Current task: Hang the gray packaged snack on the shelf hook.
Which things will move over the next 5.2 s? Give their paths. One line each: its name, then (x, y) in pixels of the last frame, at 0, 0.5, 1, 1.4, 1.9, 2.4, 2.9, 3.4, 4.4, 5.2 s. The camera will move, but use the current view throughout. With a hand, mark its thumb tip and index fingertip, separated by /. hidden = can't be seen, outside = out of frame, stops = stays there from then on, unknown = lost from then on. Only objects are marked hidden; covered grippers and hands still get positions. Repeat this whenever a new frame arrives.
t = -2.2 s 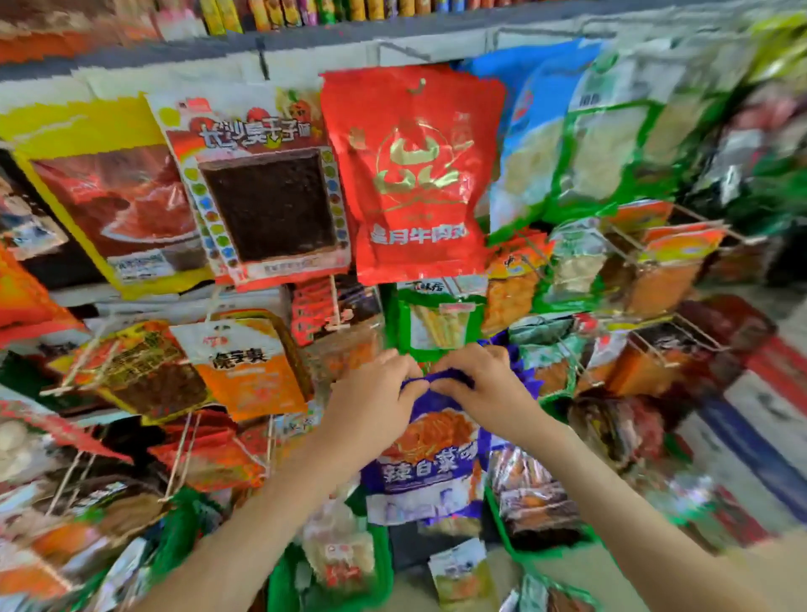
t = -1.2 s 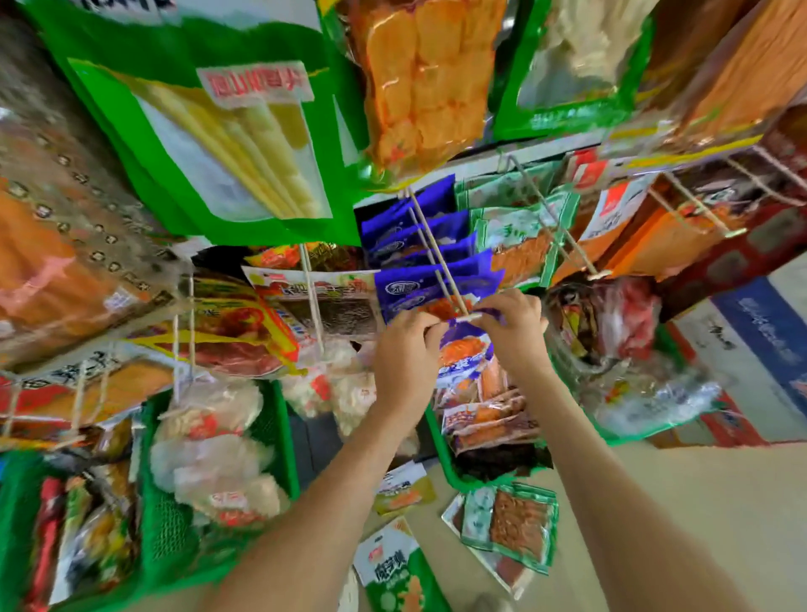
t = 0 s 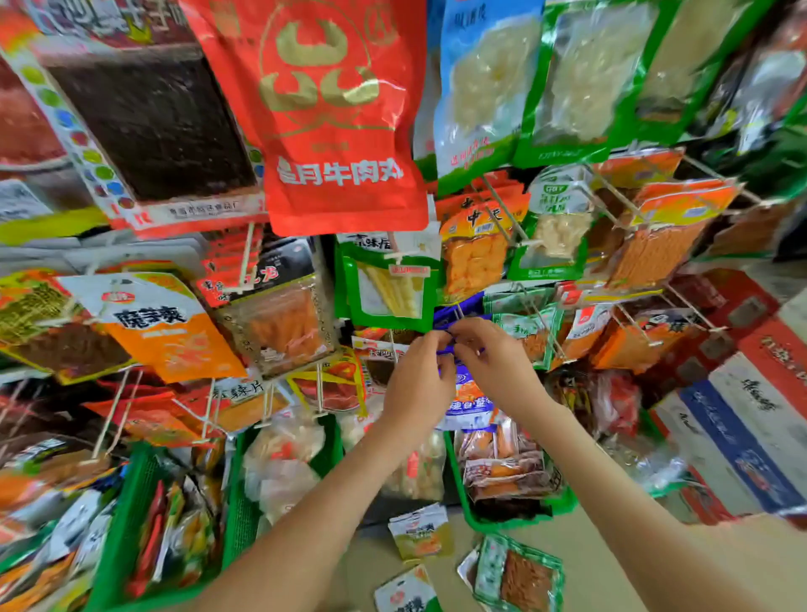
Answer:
white dotted packet of dark tofu: (381, 360) (391, 364) (398, 366) (407, 390) (399, 469) (332, 465) (313, 494) (286, 478) (144, 422) (184, 387)
left hand: (447, 353)/(449, 338) (341, 374)/(345, 356) (371, 373)/(373, 354) (369, 401)/(373, 370) (370, 448)/(376, 445) (282, 465)/(291, 457) (270, 430)/(275, 440) (129, 476)/(145, 477) outside (48, 365)/(50, 362)
right hand: (462, 348)/(451, 331) (397, 366)/(392, 353) (410, 367)/(415, 331) (411, 388)/(411, 391) (381, 442)/(381, 438) (332, 397)/(344, 359) (281, 440)/(291, 431) (165, 468)/(165, 467) (123, 332)/(143, 283) (147, 308)/(139, 300)

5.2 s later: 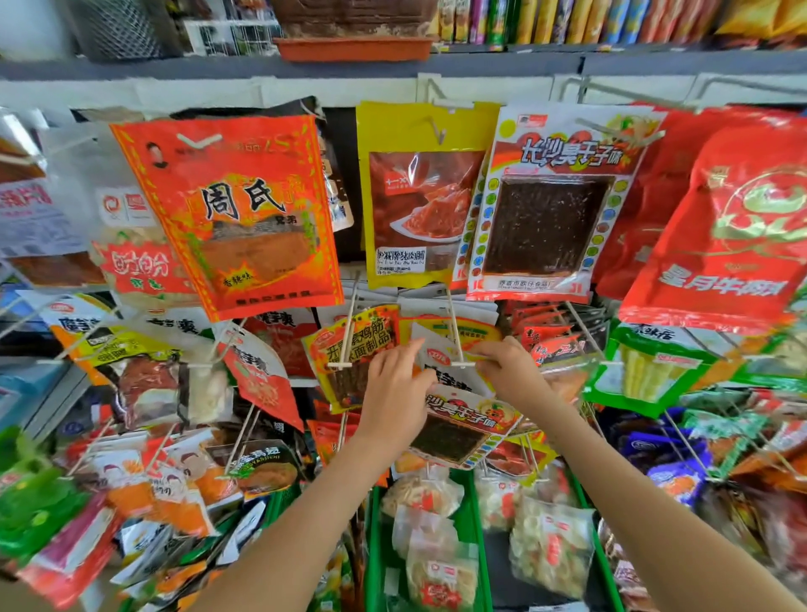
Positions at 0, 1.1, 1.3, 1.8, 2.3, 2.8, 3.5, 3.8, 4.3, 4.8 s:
white dotted packet of dark tofu: (451, 429) (405, 461) (401, 470) (431, 517) outside outside outside stops
yellow-orange snack packet: (460, 331) (438, 370) (450, 383) (444, 456) hidden hidden hidden hidden hidden hidden
gold packet of brown strips: (353, 357) (353, 357) (353, 357) (353, 357) (353, 357) (353, 357) (353, 357) (353, 357) (353, 357) (368, 387)
left hand: (419, 395)/(425, 394) (380, 417)/(404, 402) (367, 434)/(383, 431) (414, 475)/(415, 476) outside outside outside (473, 519)/(470, 497) (341, 396)/(316, 373) (334, 339)/(341, 327)
right hand: (484, 359)/(470, 351) (467, 328)/(457, 324) (478, 342)/(463, 340) (467, 432)/(462, 434) outside outside outside (480, 534)/(481, 504) (378, 381)/(409, 351) (371, 340)/(362, 343)

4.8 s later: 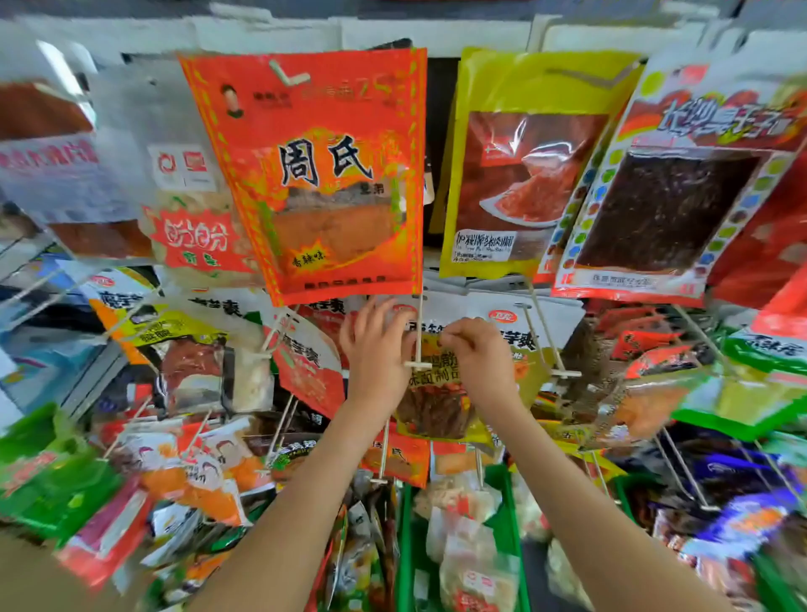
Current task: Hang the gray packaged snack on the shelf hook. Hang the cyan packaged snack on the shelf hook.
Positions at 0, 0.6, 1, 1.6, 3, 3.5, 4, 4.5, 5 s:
gold packet of brown strips: (435, 389) (500, 489) (658, 571) (687, 530) (694, 524) (679, 498) (666, 453) (676, 472) (676, 472)
left hand: (403, 333)/(410, 320) (465, 410)/(409, 368) (661, 530)/(662, 537) (667, 495)/(669, 498) (680, 487)/(679, 492) (661, 475)/(658, 472) (644, 444)/(645, 422) (707, 553)/(691, 521) (591, 532)/(581, 502)
right hand: (447, 337)/(437, 339) (529, 418)/(518, 424) (678, 541)/(669, 543) (702, 515)/(704, 515) (705, 495)/(700, 494) (692, 477)/(691, 473) (678, 456)/(681, 436) (740, 559)/(732, 548) (646, 505)/(650, 461)

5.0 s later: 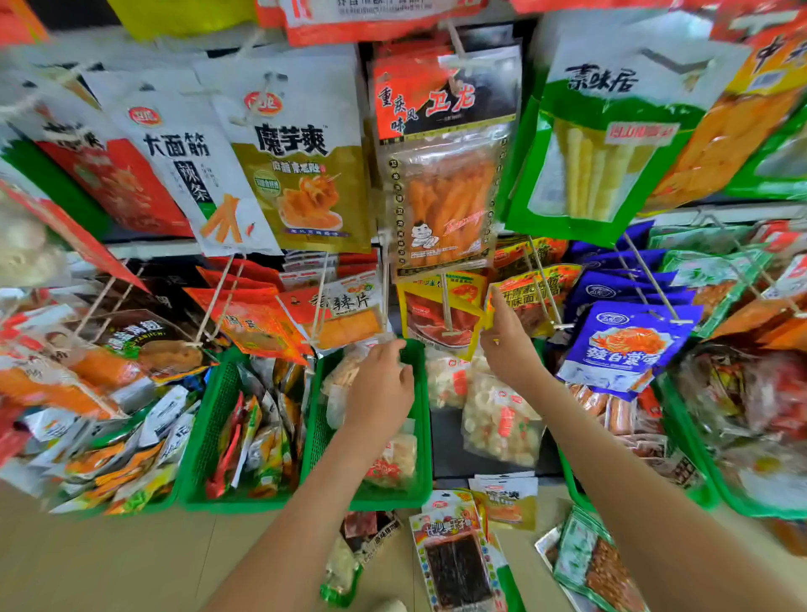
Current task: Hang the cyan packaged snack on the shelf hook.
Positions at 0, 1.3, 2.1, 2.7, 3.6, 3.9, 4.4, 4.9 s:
yellow pork jerky packet: (441, 318) (366, 418) outside outside outside outside outside outside
left hand: (407, 361)/(405, 335) (310, 366)/(343, 332) unknown
right hand: (485, 332)/(495, 285) (345, 349)/(349, 346) unknown

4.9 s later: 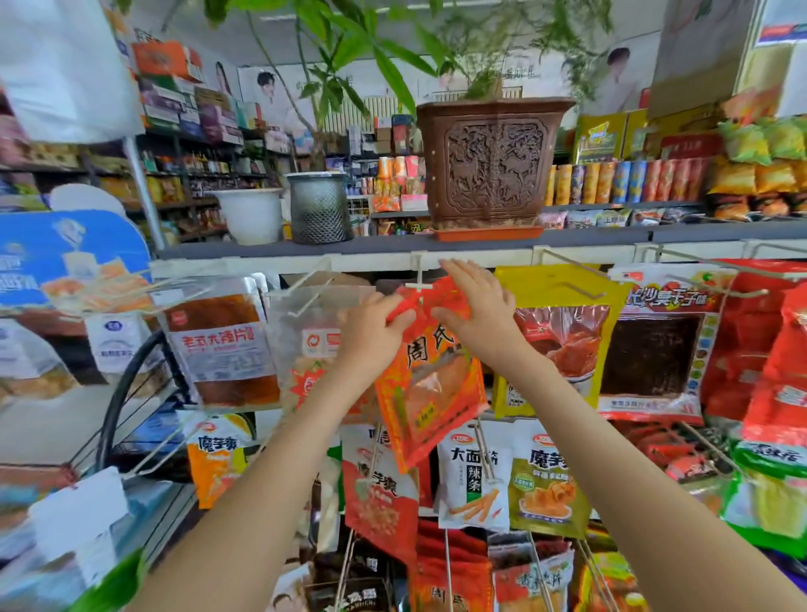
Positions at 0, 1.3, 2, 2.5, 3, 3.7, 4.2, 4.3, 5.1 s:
orange-red Zhoushi snack packet: (426, 372) outside outside outside outside outside outside outside (442, 601)
left hand: (415, 306)/(409, 309) outside outside outside outside outside (433, 602)/(427, 610) (433, 592)/(427, 601) (398, 600)/(402, 590)
right hand: (434, 306)/(440, 260) outside outside outside outside outside (457, 599)/(451, 598) (456, 585)/(451, 587) (423, 587)/(420, 563)

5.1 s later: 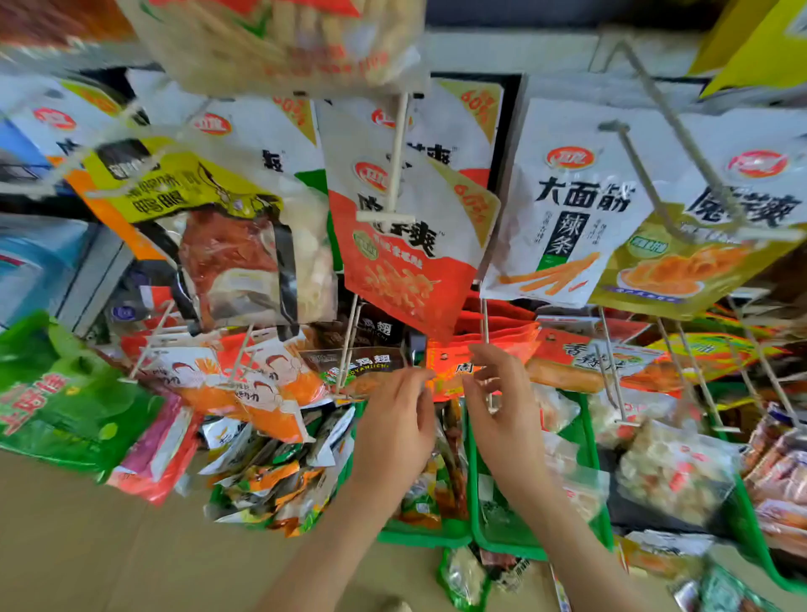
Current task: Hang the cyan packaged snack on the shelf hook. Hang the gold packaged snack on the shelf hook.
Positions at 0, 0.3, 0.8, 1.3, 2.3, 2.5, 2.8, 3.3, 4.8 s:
yellow-topped duck leg packet: (227, 240) (227, 240) (227, 240) (246, 246) (302, 362) (444, 427) outside outside hidden
left hand: (427, 388)/(432, 374) (362, 307)/(369, 279) (183, 247)/(206, 223) outside (52, 335)/(32, 296) (316, 497)/(327, 489) unknown
right hand: (467, 378)/(466, 350) (463, 254)/(488, 180) (432, 224)/(449, 108) (241, 223)/(203, 145) (64, 272)/(173, 289) (457, 505)/(468, 397) unknown

